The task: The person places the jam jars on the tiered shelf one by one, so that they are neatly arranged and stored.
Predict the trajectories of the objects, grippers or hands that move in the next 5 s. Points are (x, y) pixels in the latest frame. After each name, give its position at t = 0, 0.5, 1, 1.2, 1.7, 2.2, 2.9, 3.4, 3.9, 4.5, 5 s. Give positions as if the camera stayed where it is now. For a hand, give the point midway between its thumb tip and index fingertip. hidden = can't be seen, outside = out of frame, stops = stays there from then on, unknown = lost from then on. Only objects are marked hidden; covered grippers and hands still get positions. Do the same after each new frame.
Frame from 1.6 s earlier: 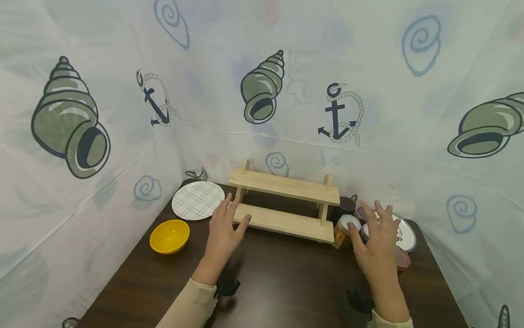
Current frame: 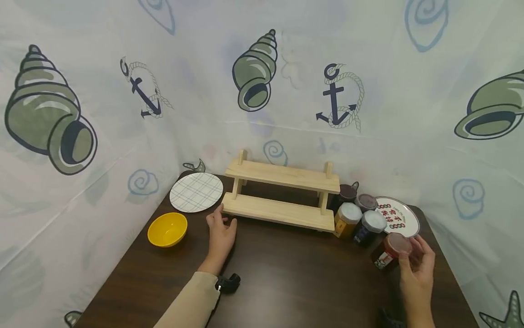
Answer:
red jam jar: (390, 251) (389, 247) (390, 249) (390, 249) (391, 249) (394, 249) (402, 248) (394, 243) (352, 219) (309, 188) (274, 168)
right hand: (403, 242) (385, 242) (386, 247) (386, 247) (384, 245) (384, 245) (396, 246) (393, 245) (349, 220) (304, 187) (268, 165)

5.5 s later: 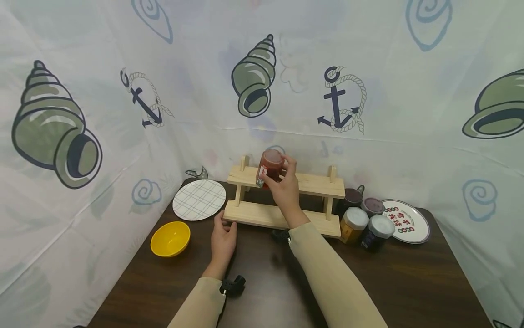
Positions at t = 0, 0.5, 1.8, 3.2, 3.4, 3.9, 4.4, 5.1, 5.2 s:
red jam jar: (270, 169) (262, 167) (257, 164) stops
right hand: (264, 165) (254, 165) (252, 165) (293, 188) (322, 194) (384, 219) (407, 237) (387, 233) (385, 233)

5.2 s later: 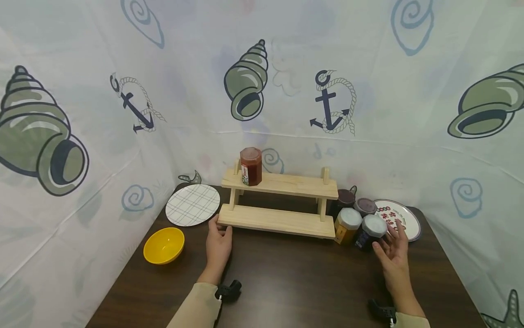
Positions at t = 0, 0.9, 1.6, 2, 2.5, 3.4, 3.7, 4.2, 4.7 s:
dark jam jar with white lid: (370, 232) (370, 232) (371, 239) (372, 239) (373, 239) (395, 243) (394, 231) (341, 213) (313, 198)
right hand: (378, 232) (365, 233) (365, 235) (365, 234) (368, 232) (401, 235) (398, 226) (338, 210) (310, 194)

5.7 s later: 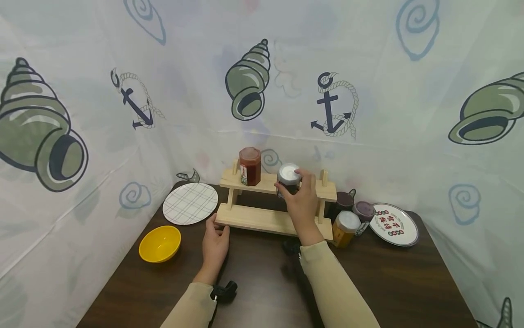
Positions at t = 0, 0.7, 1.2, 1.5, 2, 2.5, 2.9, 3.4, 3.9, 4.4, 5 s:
dark jam jar with white lid: (288, 180) (288, 177) (286, 173) stops
right hand: (279, 178) (280, 176) (277, 173) (277, 172) (276, 171) (275, 170) (276, 170) (275, 170) (278, 172) (286, 178) (324, 177)

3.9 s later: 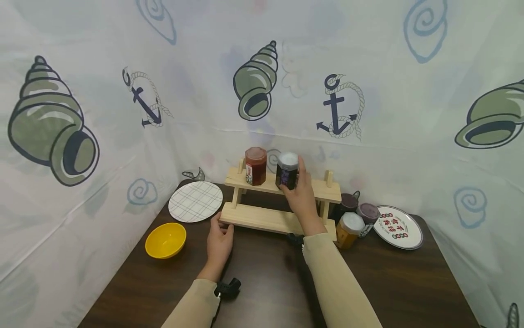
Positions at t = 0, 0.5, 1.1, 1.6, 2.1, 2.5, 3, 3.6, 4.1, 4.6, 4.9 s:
dark jam jar with purple lid: (367, 218) (367, 218) (367, 218) (367, 218) (367, 218) (367, 218) (367, 218) (367, 215) (367, 215) (370, 215) (378, 210)
right hand: (283, 172) (291, 177) (330, 177) (383, 192) (386, 201) (372, 209) (361, 214) (359, 212) (361, 213) (363, 213) (370, 207)

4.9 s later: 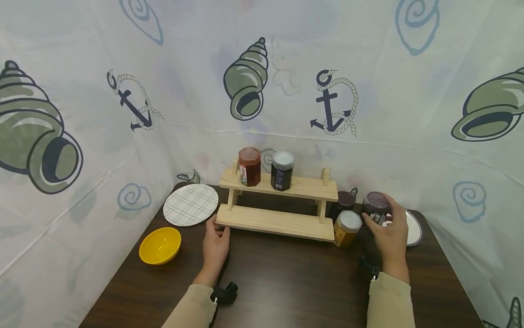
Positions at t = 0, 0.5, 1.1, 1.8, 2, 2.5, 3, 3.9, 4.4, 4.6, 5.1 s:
dark jam jar with purple lid: (374, 209) (380, 203) (375, 197) (358, 194) (350, 194) (344, 196) (338, 194) (332, 185) (318, 180) (315, 179) (313, 176)
right hand: (367, 205) (374, 199) (368, 195) (351, 195) (342, 196) (336, 197) (332, 194) (324, 181) (310, 176) (307, 174) (304, 172)

